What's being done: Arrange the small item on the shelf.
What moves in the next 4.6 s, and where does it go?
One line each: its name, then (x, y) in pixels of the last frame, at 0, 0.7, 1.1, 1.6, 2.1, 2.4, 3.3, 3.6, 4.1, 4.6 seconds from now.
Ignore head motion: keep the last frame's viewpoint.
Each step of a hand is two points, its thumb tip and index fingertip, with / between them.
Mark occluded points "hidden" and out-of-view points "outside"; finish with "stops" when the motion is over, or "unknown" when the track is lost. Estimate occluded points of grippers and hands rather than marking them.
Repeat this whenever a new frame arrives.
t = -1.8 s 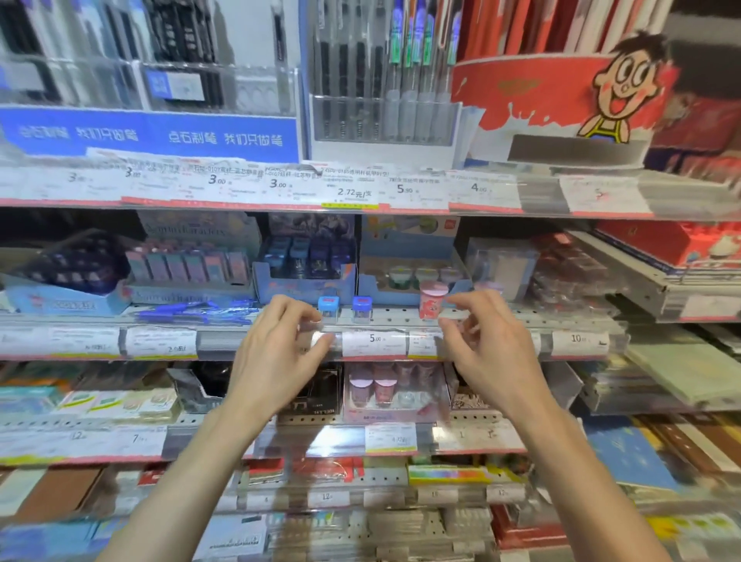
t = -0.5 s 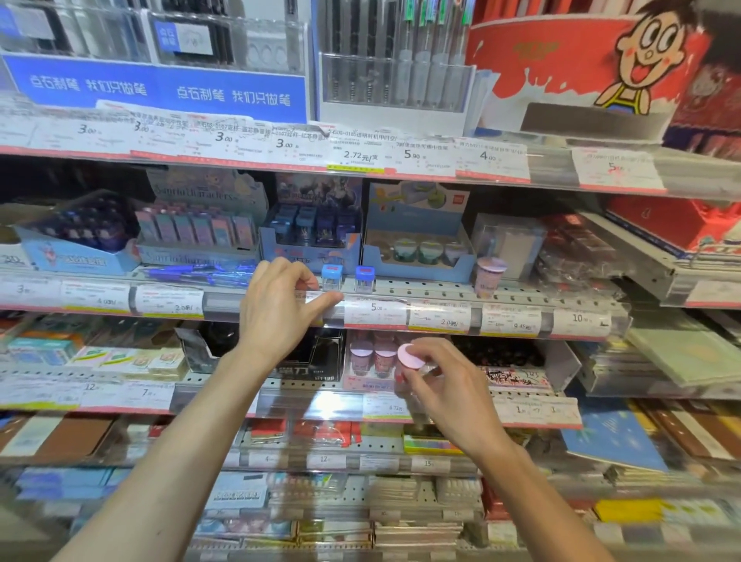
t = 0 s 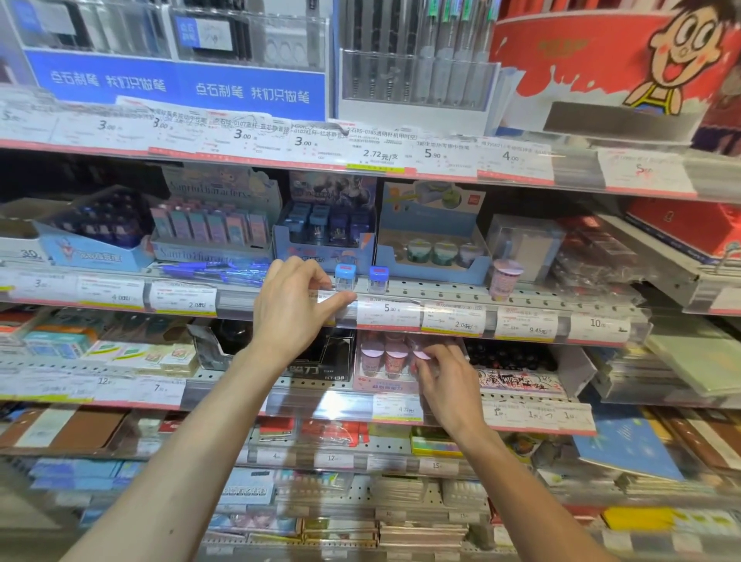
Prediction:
pink cup-shaped eraser: (505, 278) (505, 278) (505, 278) (506, 273) (476, 271) (435, 343) (446, 362) stops
right hand: (420, 361)/(422, 353) (417, 370)/(420, 348) (441, 313)/(438, 303) (501, 278)/(505, 264) (473, 275)/(474, 257) (435, 349)/(432, 331) (443, 357)/(447, 352) (440, 365)/(444, 360) (445, 374)/(445, 357) (425, 292)/(424, 288)

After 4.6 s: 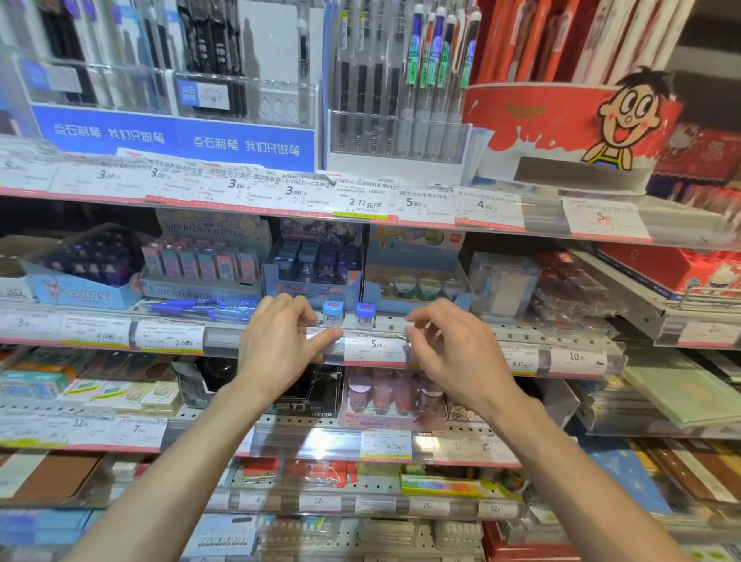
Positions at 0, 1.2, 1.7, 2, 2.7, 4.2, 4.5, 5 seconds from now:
small purple-capped eraser: (365, 314) (337, 266) (327, 268) stops
small blue-capped eraser: (332, 312) (332, 312) (332, 312) (332, 312) (332, 310) (301, 270) stops
left hand: (344, 329)/(314, 326) (335, 328)/(311, 324) (333, 327)/(312, 323) (332, 326)/(313, 322) (311, 327)/(283, 321) (312, 324)/(282, 323) (313, 325)/(281, 323) (301, 318)/(290, 316)
right hand: (410, 329)/(409, 325) (343, 264)/(344, 258) (326, 271)/(325, 267) (328, 270)/(324, 265) (330, 306)/(329, 300) (304, 263)/(303, 262) (309, 271)/(306, 263) (347, 301)/(351, 280)

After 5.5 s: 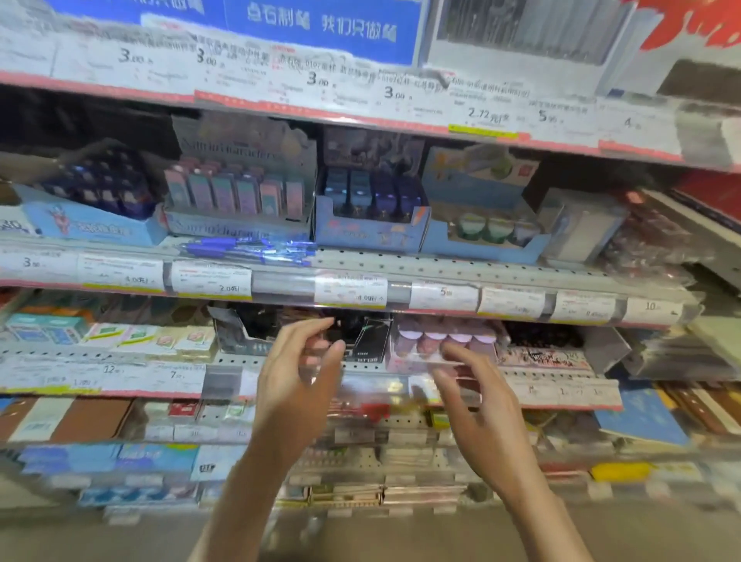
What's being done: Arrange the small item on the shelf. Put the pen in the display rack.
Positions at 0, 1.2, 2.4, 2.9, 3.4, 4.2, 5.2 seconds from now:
blue gel pen: (248, 251) (248, 251) (245, 249) (239, 243) (201, 222) outside outside
left hand: (338, 343)/(334, 322) (180, 340)/(188, 318) (197, 247)/(200, 240) (198, 247)/(192, 240) (127, 227)/(145, 227) outside outside
right hand: (437, 374)/(437, 349) (306, 342)/(311, 325) (287, 258)/(290, 243) (279, 249)/(283, 240) (257, 229)/(258, 223) outside outside

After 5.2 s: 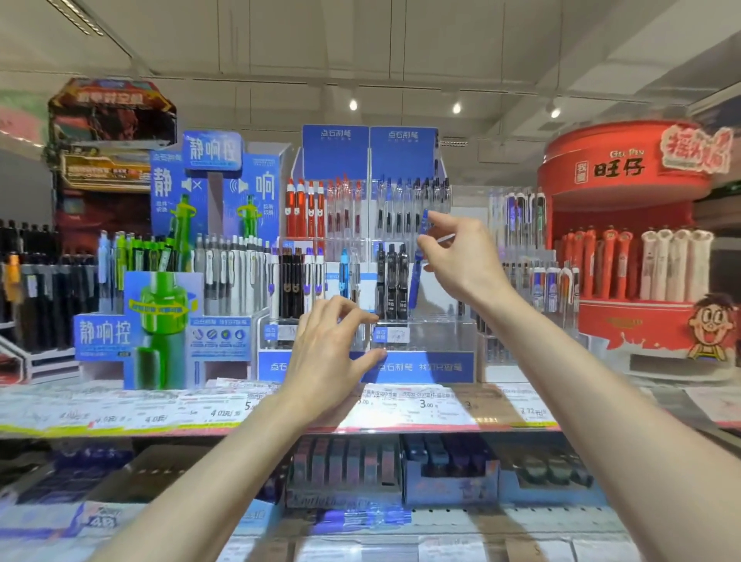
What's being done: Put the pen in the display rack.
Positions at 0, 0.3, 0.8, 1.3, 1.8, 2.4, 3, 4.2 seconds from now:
blue gel pen: (418, 263) (417, 261) (417, 287) stops
left hand: (386, 351)/(374, 319) (385, 351)/(373, 319) (385, 350)/(373, 320) (386, 349)/(374, 319) (319, 396)/(320, 372) (290, 561)/(293, 538) (331, 524)/(329, 512) (336, 517)/(324, 518)
right hand: (421, 232)/(428, 206) (420, 232)/(424, 210) (418, 269)/(420, 247) (416, 273)/(420, 271) (417, 358)/(418, 336) (456, 544)/(451, 531) (389, 520)/(394, 518) (388, 515)/(397, 503)

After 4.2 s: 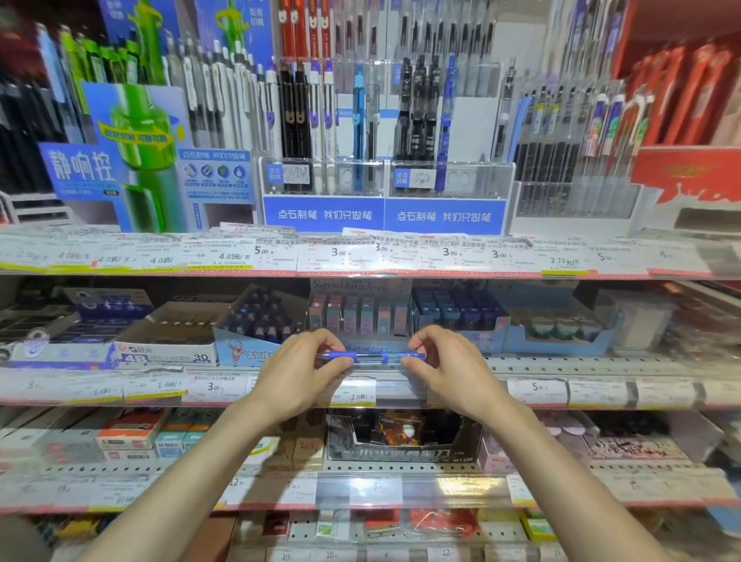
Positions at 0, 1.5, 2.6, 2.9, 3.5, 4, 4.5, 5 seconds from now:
blue gel pen: (373, 355) (465, 133) (457, 125) stops
left hand: (354, 356)/(342, 357) (390, 197)/(381, 165) (432, 185)/(421, 155) (433, 186)/(422, 156) (419, 193)/(415, 162) (343, 341)/(345, 339) (354, 359)/(352, 349) (357, 359)/(351, 370)
right hand: (402, 356)/(411, 347) (487, 102)/(504, 79) (454, 108)/(469, 96) (454, 121)/(465, 111) (469, 146)/(468, 128) (463, 311)/(456, 307) (400, 355)/(404, 357) (399, 353)/(406, 369)

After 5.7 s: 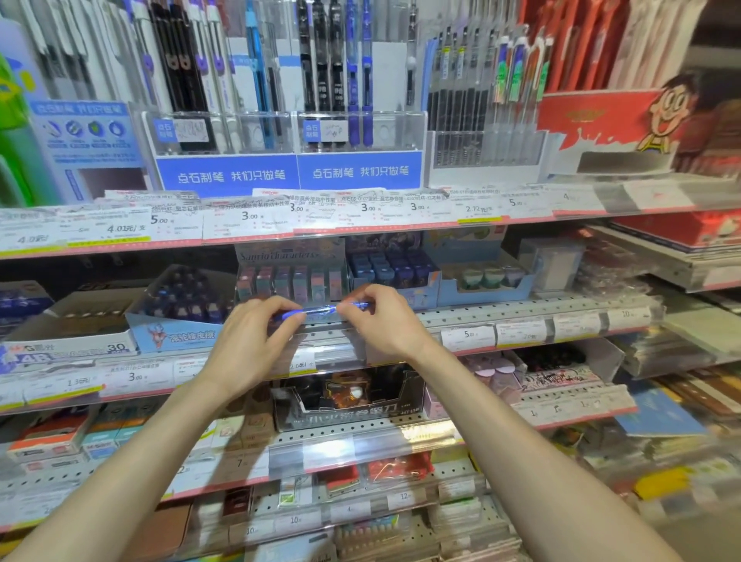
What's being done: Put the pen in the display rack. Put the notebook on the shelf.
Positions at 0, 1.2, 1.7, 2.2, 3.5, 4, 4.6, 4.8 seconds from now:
blue gel pen: (323, 311) (412, 36) (391, 28) (384, 78) (386, 93) (386, 93) hidden hidden
left hand: (301, 315)/(301, 316) (362, 135)/(346, 103) (363, 138)/(343, 110) (361, 137)/(343, 109) (279, 215)/(281, 204) (282, 411)/(278, 390) (191, 474)/(188, 459) (114, 488)/(119, 472)
right hand: (339, 303)/(344, 305) outside outside (383, 49)/(391, 8) (396, 187)/(397, 159) (389, 398)/(389, 383) (315, 443)/(312, 436) (258, 452)/(258, 443)

